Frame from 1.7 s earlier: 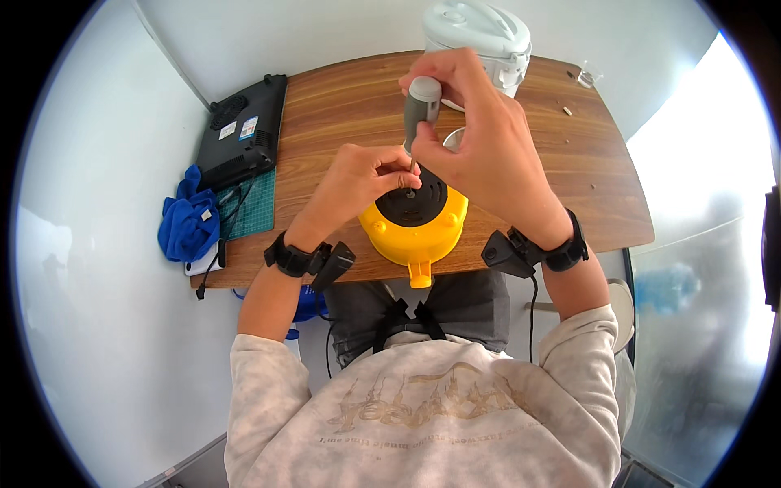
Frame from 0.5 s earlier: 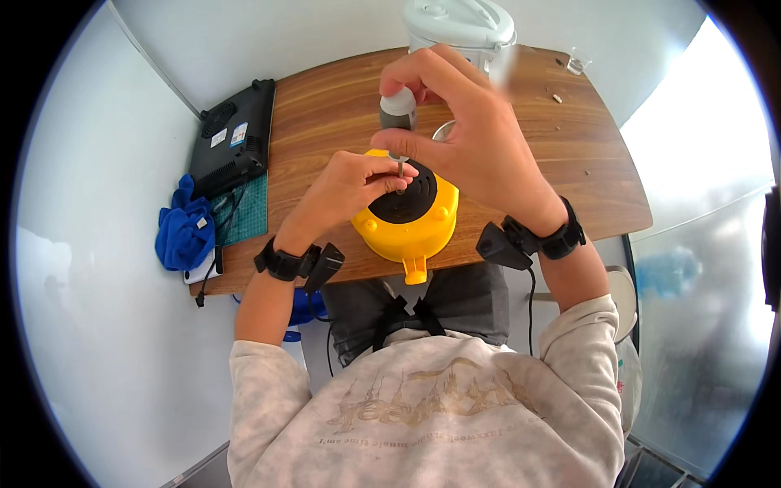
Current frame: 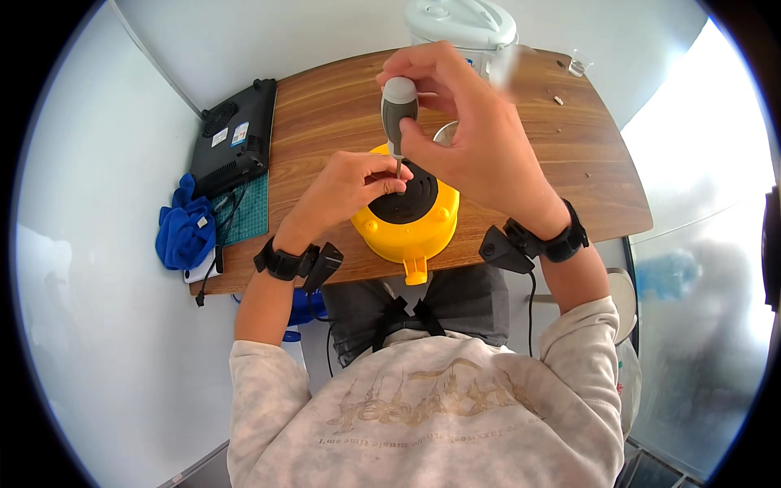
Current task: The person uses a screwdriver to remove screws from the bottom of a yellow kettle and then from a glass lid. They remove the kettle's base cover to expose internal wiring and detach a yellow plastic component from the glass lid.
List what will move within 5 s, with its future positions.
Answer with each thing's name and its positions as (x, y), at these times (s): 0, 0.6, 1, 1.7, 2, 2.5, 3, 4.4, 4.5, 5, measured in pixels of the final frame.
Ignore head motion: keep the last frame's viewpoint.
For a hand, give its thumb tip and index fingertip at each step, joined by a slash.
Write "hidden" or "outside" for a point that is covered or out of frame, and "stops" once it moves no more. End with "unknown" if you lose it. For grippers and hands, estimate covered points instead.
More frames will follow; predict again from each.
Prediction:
gray-handled screwdriver: (398, 138) (405, 141) (403, 138) (415, 125) (420, 125) (441, 123) (449, 124) (472, 127) (472, 127) (453, 135)
brass-colored screw: (400, 191) (400, 191) (400, 191) (400, 191) (400, 191) (400, 191) (401, 191) (387, 172) (376, 169) (308, 187)
left hand: (401, 185)/(402, 178) (403, 186)/(402, 178) (401, 184)/(400, 175) (402, 187)/(404, 169) (399, 187)/(402, 174) (396, 179)/(400, 164) (397, 188)/(404, 170) (379, 170)/(395, 162) (370, 165)/(383, 159) (302, 185)/(309, 184)
right hand: (394, 126)/(393, 82) (403, 129)/(384, 95) (388, 147)/(369, 95) (414, 114)/(406, 63) (426, 104)/(424, 51) (451, 102)/(459, 50) (458, 103)/(471, 52) (484, 108)/(499, 62) (485, 107)/(500, 62) (468, 117)/(480, 71)

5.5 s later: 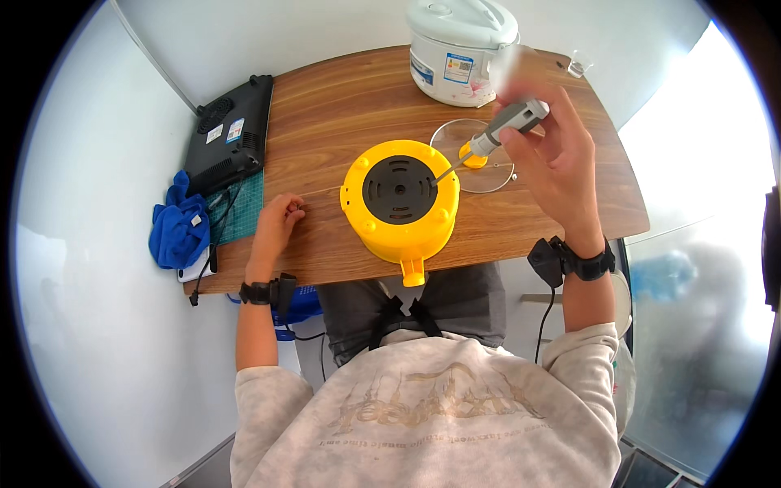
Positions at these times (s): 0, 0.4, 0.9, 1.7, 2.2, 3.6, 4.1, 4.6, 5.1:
gray-handled screwdriver: (484, 144) (469, 143) (481, 178) (479, 198) (469, 212) (475, 205) (456, 180) (441, 179) (445, 175)
round black base cover: (400, 189) (400, 189) (385, 190) (377, 176) (347, 146) (328, 197) (340, 197) (345, 207) (350, 200)
left hand: (300, 214)/(299, 203) (299, 212)/(299, 198) (311, 205)/(308, 180) (380, 212)/(374, 164) (336, 176)/(346, 136) (325, 204)/(323, 205) (335, 208)/(332, 188) (343, 208)/(342, 187) (349, 201)/(348, 184)
right hand: (504, 131)/(506, 86) (488, 134)/(480, 90) (504, 179)/(512, 156) (504, 211)/(520, 201) (486, 234)/(477, 206) (478, 224)/(476, 195) (485, 188)/(470, 171) (464, 183)/(452, 168) (466, 177)/(458, 163)

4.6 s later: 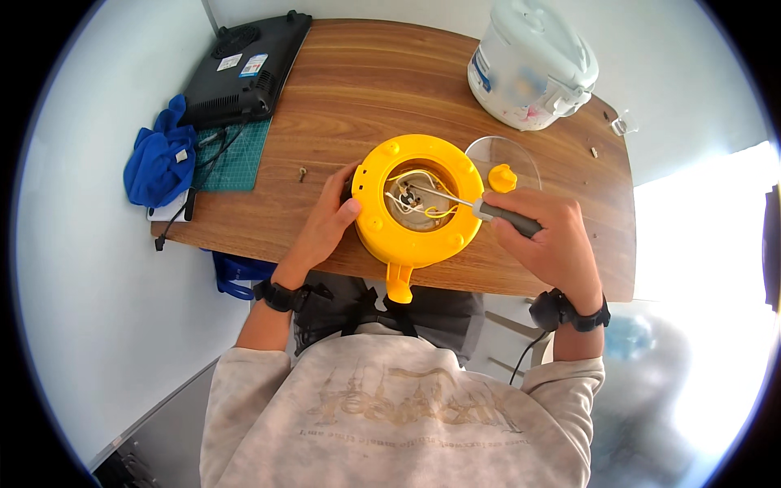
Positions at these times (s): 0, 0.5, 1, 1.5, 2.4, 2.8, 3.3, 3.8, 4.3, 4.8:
gray-handled screwdriver: (480, 209) (484, 206) (488, 206) (494, 207) (474, 187) (442, 173) (457, 173) (513, 146) (533, 177) (496, 230)
round black base cover: (350, 185) (356, 181) (363, 170) (366, 170) (365, 171) (371, 168) (373, 164) (368, 165) (351, 115) (397, 167)
left hand: (356, 197)/(357, 167) (366, 191)/(365, 167) (383, 173)/(377, 150) (387, 173)/(382, 151) (388, 174)/(384, 151) (390, 175)/(388, 152) (389, 172)/(382, 149) (386, 169)/(379, 149) (337, 131)/(341, 115) (388, 205)/(415, 181)
right hand: (503, 224)/(495, 202) (507, 218)/(501, 197) (510, 221)/(505, 199) (516, 221)/(508, 201) (500, 195)/(489, 179) (453, 173)/(450, 157) (475, 175)/(467, 161) (539, 158)/(530, 129) (545, 196)/(541, 174) (466, 235)/(480, 197)

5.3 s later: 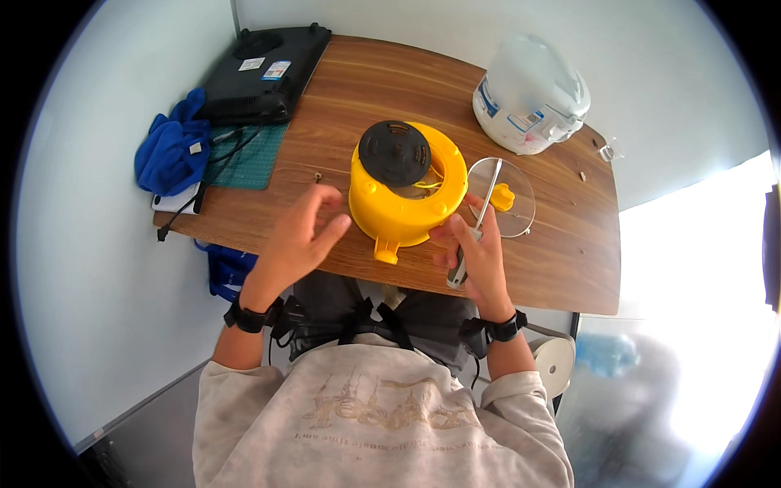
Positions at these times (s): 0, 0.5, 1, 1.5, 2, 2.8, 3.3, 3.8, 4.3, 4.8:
gray-handled screwdriver: (476, 231) (418, 169) (493, 210) (539, 256) (539, 247) (555, 238) (555, 244) (540, 236) (489, 221) (459, 217)
yellow kettle body: (406, 187) (368, 126) (358, 116) stops
round glass lid: (499, 196) (499, 196) (499, 196) (499, 196) (499, 196) (499, 196) (494, 195) (456, 202) (440, 218) (436, 220)
yellow plastic knob: (502, 196) (502, 196) (502, 196) (507, 198) (483, 170) (443, 172) (418, 174) stops
silver screw with washer: (527, 232) (527, 232) (527, 232) (527, 232) (527, 232) (530, 236) (532, 238) (515, 234) (462, 225) (436, 223)
left hand: (347, 222)/(340, 194) (336, 211)/(326, 170) (364, 225)/(367, 216) (505, 205)/(507, 193) (479, 168)/(478, 158) (450, 177)/(451, 162) (467, 185)/(458, 160) (423, 191)/(425, 175) (407, 213)/(418, 195) (412, 217)/(423, 195)
right hand: (451, 219)/(461, 200) (392, 164)/(406, 139) (475, 214)/(470, 202) (525, 253)/(526, 240) (528, 242)/(529, 232) (534, 235)/(532, 233) (531, 241)/(531, 236) (516, 237)/(518, 236) (466, 231)/(470, 227) (439, 225)/(444, 223)

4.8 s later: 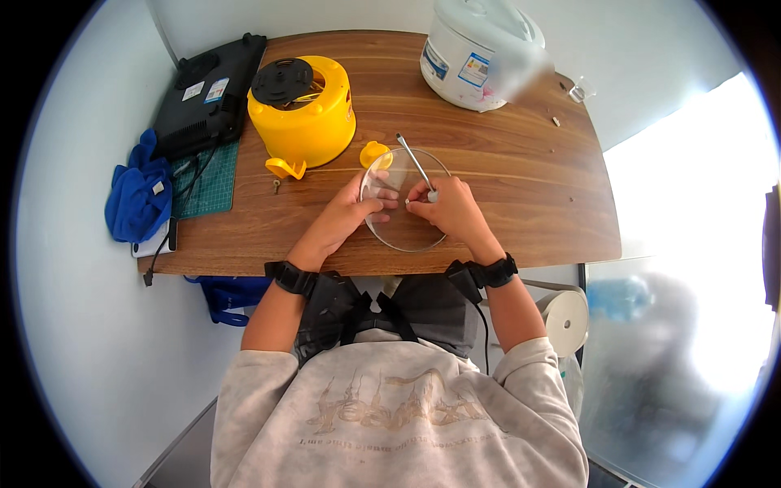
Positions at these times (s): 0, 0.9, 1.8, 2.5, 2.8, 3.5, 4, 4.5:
gray-handled screwdriver: (431, 190) (446, 199) (466, 190) (488, 197) (503, 198) (521, 202) (505, 206) (504, 205)
round glass lid: (406, 199) (417, 201) (425, 206) (420, 185) (430, 180) (449, 174) (423, 194) (428, 196)
yellow plastic knob: (376, 156) (376, 156) (376, 156) (376, 156) (376, 156) (388, 169) (422, 193) (430, 196)
silver screw with washer: (408, 201) (416, 202) (423, 205) (418, 185) (429, 180) (449, 175) (420, 194) (423, 195)
left hand: (380, 201)/(388, 175) (389, 215)/(401, 176) (396, 212)/(403, 170) (385, 178)/(395, 154) (368, 159)/(383, 152) (395, 160)/(401, 148) (403, 174)/(415, 162) (372, 161)/(416, 156)
right hand: (411, 203)/(416, 199) (426, 205)/(426, 200) (427, 207)/(473, 148) (461, 190)/(457, 181) (478, 188)/(472, 181) (497, 189)/(488, 179) (476, 198)/(465, 186) (473, 196)/(463, 186)

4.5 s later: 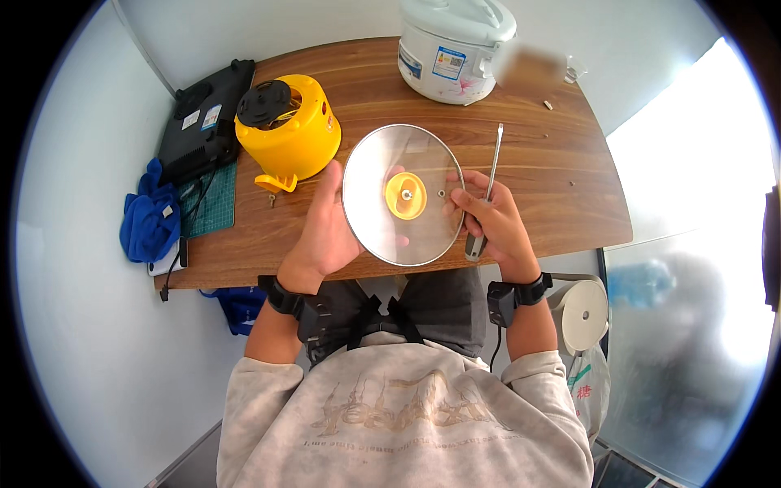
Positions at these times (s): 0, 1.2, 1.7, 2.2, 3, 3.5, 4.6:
gray-handled screwdriver: (489, 196) (459, 202) (464, 202) (462, 201) (428, 200) (435, 201) (445, 200)
round glass lid: (404, 195) (412, 203) (416, 205) (418, 204) (403, 205) (407, 204) (418, 208)
yellow plastic knob: (405, 195) (405, 203) (410, 205) (411, 206) (398, 207) (399, 204) (409, 211)
silver screw with washer: (406, 195) (414, 202) (419, 205) (419, 204) (403, 205) (409, 205) (419, 208)
left hand: (341, 169)/(391, 158) (392, 213)/(410, 177) (391, 223)/(411, 180) (384, 219)/(415, 180) (363, 201)/(395, 187) (392, 219)/(399, 188) (406, 222)/(407, 196)
right hand: (456, 191)/(446, 181) (419, 209)/(424, 201) (425, 209)/(429, 205) (425, 203)/(430, 198) (407, 208)/(411, 198) (414, 207)/(418, 200) (422, 206)/(428, 207)

